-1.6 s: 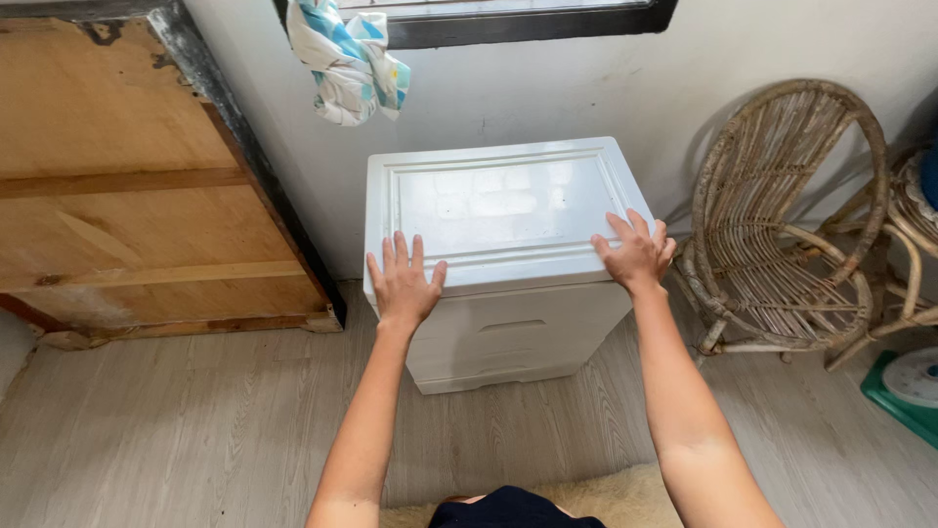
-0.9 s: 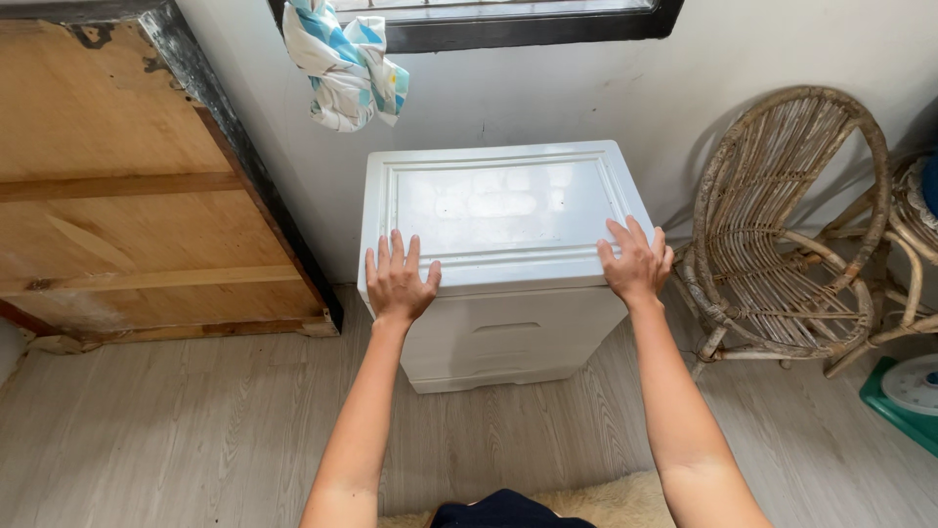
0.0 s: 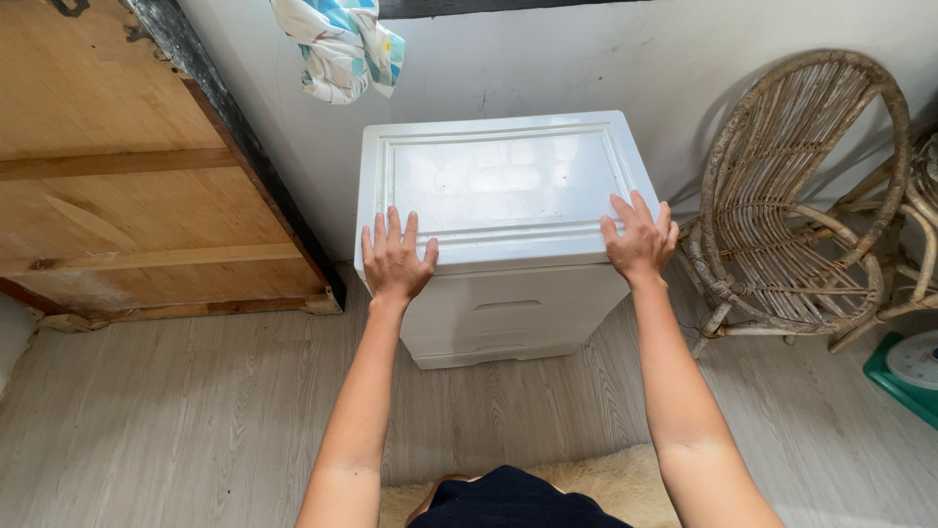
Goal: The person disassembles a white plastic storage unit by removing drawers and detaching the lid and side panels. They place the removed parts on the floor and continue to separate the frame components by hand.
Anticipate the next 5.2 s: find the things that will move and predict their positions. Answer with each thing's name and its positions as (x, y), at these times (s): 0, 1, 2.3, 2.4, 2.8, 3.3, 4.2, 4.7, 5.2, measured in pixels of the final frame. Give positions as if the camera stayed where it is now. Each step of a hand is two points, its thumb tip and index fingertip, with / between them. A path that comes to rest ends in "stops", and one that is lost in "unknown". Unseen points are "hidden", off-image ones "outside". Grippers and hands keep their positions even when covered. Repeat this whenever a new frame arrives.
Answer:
white plastic drawer: (507, 292) (508, 298) (515, 333) (518, 333) (515, 356) (515, 361) (515, 343) (505, 336) (508, 321)
left hand: (431, 241)/(412, 215) (462, 281)/(462, 254) (387, 370)/(384, 337) (386, 380)/(385, 342) (362, 382)/(370, 362) (362, 388)/(365, 366) (325, 325)/(352, 332) (366, 327)/(346, 295) (389, 259)/(416, 230)
right hand: (604, 221)/(612, 198) (523, 310)/(515, 306) (681, 354)/(664, 350) (686, 355)/(670, 356) (715, 349)/(698, 358) (717, 357)/(704, 370) (721, 281)/(714, 306) (565, 344)/(581, 298) (451, 379)/(473, 334)

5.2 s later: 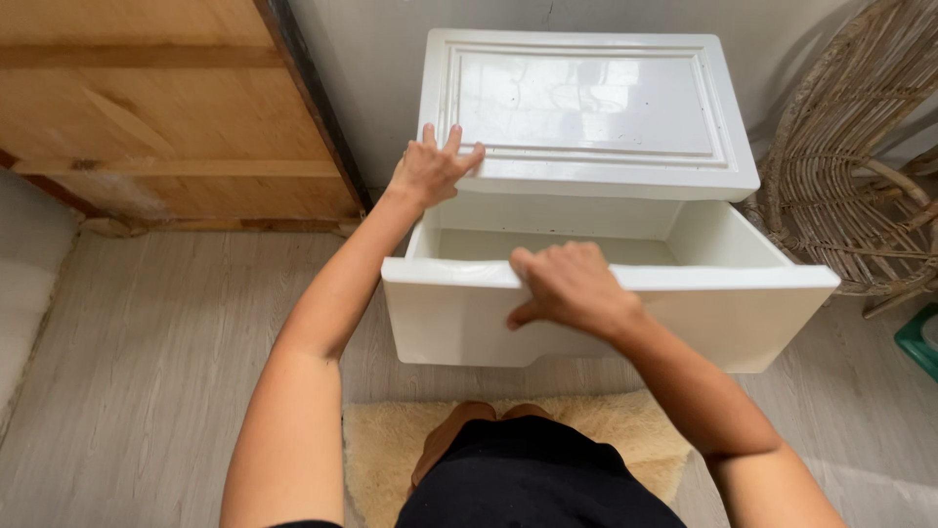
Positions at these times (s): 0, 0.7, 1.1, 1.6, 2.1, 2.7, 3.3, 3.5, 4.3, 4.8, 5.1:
white plastic drawer: (586, 279) (622, 354) (702, 435) (719, 426) (713, 417) (707, 376) stops
white plastic drawer: hidden (567, 300) (567, 300) (567, 300) (567, 300) (567, 300) (550, 276) (545, 270) (566, 285) (559, 303) (564, 297)
left hand: (444, 176)/(481, 146) (457, 188)/(486, 149) (597, 367)/(607, 334) (610, 497)/(623, 472) (545, 482)/(557, 460) (573, 411)/(585, 386) (489, 290)/(503, 254) (490, 280)/(506, 242) (467, 266)/(472, 244) (460, 309)/(438, 271) (447, 312)/(438, 268)
right hand: (514, 332)/(546, 288) (575, 419)/(616, 385) (655, 504)/(664, 489) (693, 483)/(680, 473) (678, 480)/(670, 463) (642, 375)/(647, 364) (560, 296)/(560, 264) (557, 281)/(555, 250) (575, 332)/(568, 309) (647, 296)/(657, 283) (675, 318)/(682, 319)

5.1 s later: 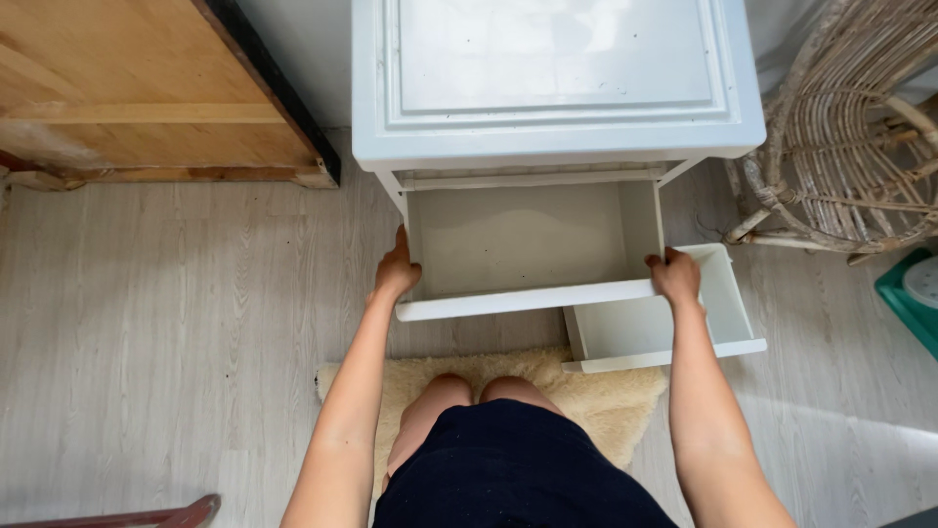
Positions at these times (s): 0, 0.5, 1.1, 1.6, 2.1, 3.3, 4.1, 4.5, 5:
white plastic drawer: (531, 246) (520, 256) (514, 252) (520, 259) (533, 329) (691, 316) (693, 306) stops
left hand: (411, 271)/(397, 225) (386, 248)/(390, 215) (402, 269)/(382, 237) (388, 180)/(367, 168) (410, 192)/(376, 181) (568, 387)/(576, 350) (435, 173)/(459, 156) (371, 147)/(408, 114) (379, 135)/(397, 113)
right hand: (648, 256)/(656, 255) (648, 278)/(658, 277) (529, 301)/(542, 260) (502, 323)/(503, 319) (530, 390)/(524, 368) (696, 377)/(679, 367) (607, 241)/(651, 222) (603, 222)/(652, 197) (606, 217)/(645, 199)

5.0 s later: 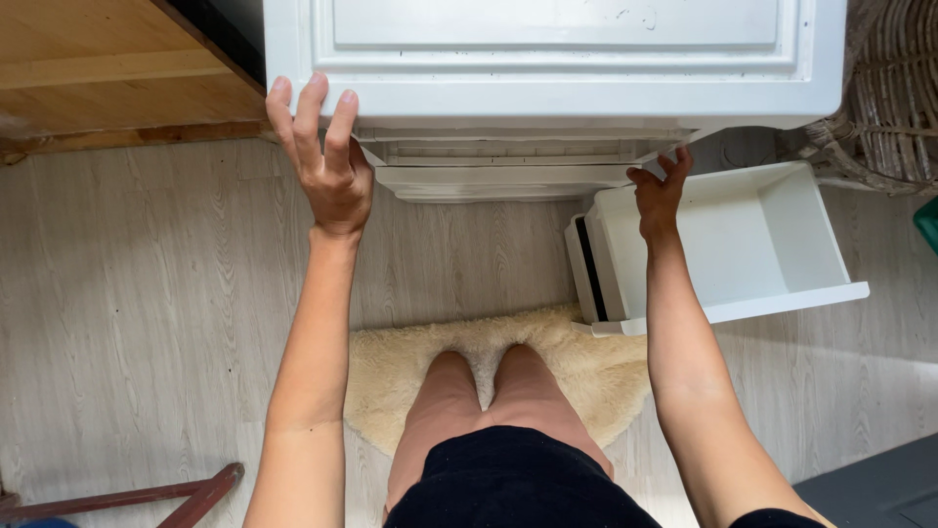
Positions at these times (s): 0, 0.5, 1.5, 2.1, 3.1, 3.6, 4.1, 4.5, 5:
white plastic drawer: (506, 179) (506, 179) (506, 179) (511, 167) (523, 218) (551, 246) (534, 246) (520, 268) (521, 250)
left hand: (336, 119)/(353, 94) (494, 193)/(505, 165) (486, 148)/(490, 140) (495, 142)/(494, 145) (496, 139)/(499, 138) (489, 212)/(462, 180) (481, 262)/(468, 219) (446, 283)/(438, 242) (414, 221)/(394, 192)
right hand: (631, 173)/(679, 146) (542, 198)/(530, 198) (547, 176)/(522, 176) (537, 183)/(515, 180) (543, 285)/(535, 282) (580, 266)/(571, 271) (561, 267)/(547, 273) (540, 321)/(538, 306) (505, 292)/(498, 260)

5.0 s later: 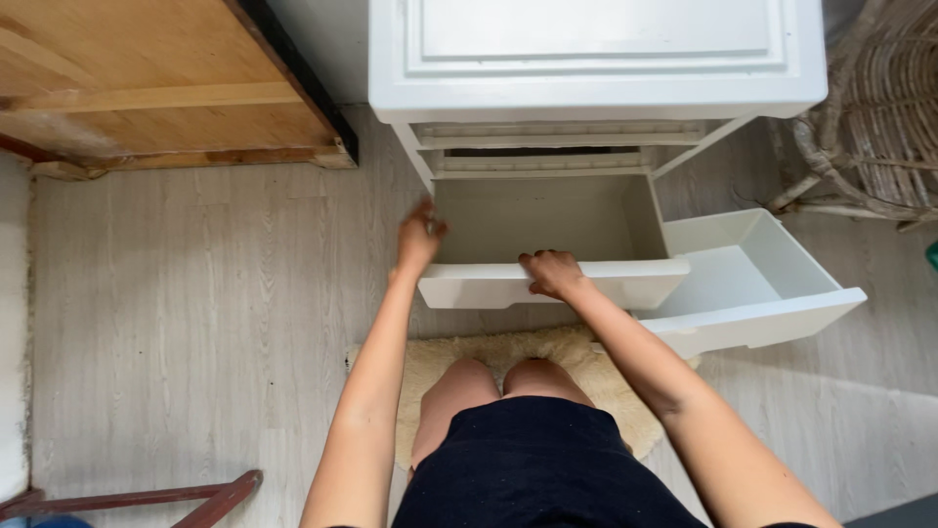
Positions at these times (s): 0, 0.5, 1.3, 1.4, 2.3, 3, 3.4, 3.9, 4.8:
white plastic drawer: (545, 242) (550, 252) (636, 293) (691, 307) outside (802, 520) (791, 473) stops
white plastic drawer: hidden hidden (427, 213) (427, 213) (427, 213) (427, 213) (427, 213) (514, 209) (515, 222)
left hand: (447, 224)/(430, 199) (417, 159)/(403, 139) (478, 253)/(455, 240) (519, 259)/(509, 250) (660, 398)/(710, 403) (669, 391)/(720, 407) (566, 291)/(576, 257) (489, 237)/(491, 207) (520, 192)/(504, 208)
right hand: (530, 292)/(523, 261) (546, 297)/(554, 259) (612, 358)/(629, 323) (666, 376)/(686, 348) outside (741, 524)/(737, 516) (693, 302)/(696, 292) (526, 232)/(523, 202) (512, 273)/(520, 263)

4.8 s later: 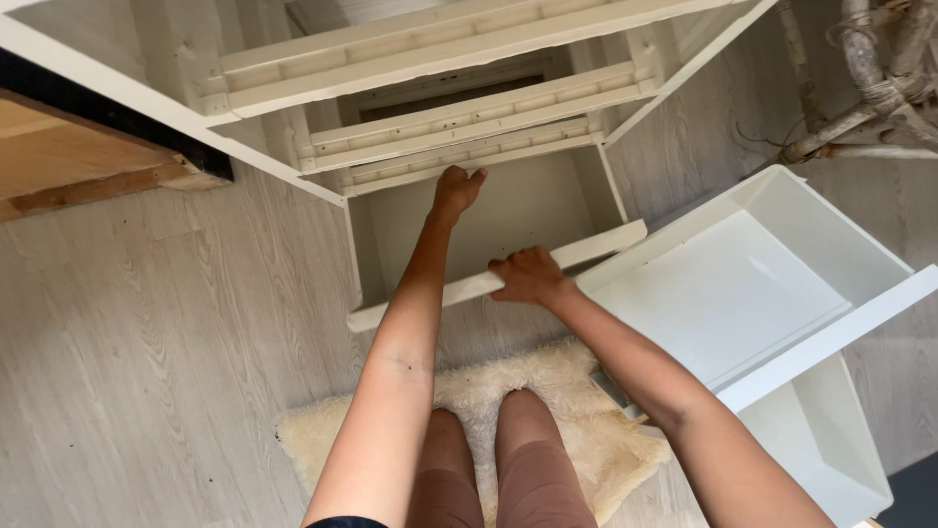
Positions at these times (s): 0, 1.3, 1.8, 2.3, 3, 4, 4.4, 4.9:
white plastic storage unit frame with lid: (432, 73) (432, 73) (432, 73) (432, 73) (432, 73) (447, 73) (486, 171) (489, 179)
white plastic drawer: (487, 235) (820, 440) outside outside outside stops
left hand: (485, 173)/(468, 191) (593, 466)/(599, 416) (714, 505)/(769, 522) (655, 483)/(673, 499) (620, 434)/(672, 433) (224, 217)/(154, 188) (247, 309)/(150, 277) (286, 396)/(266, 400)
right hand: (493, 297)/(500, 278) (672, 460)/(699, 430) outside outside (780, 501)/(821, 468) (447, 140)/(337, 101) (531, 355)/(430, 331) (792, 379)/outside

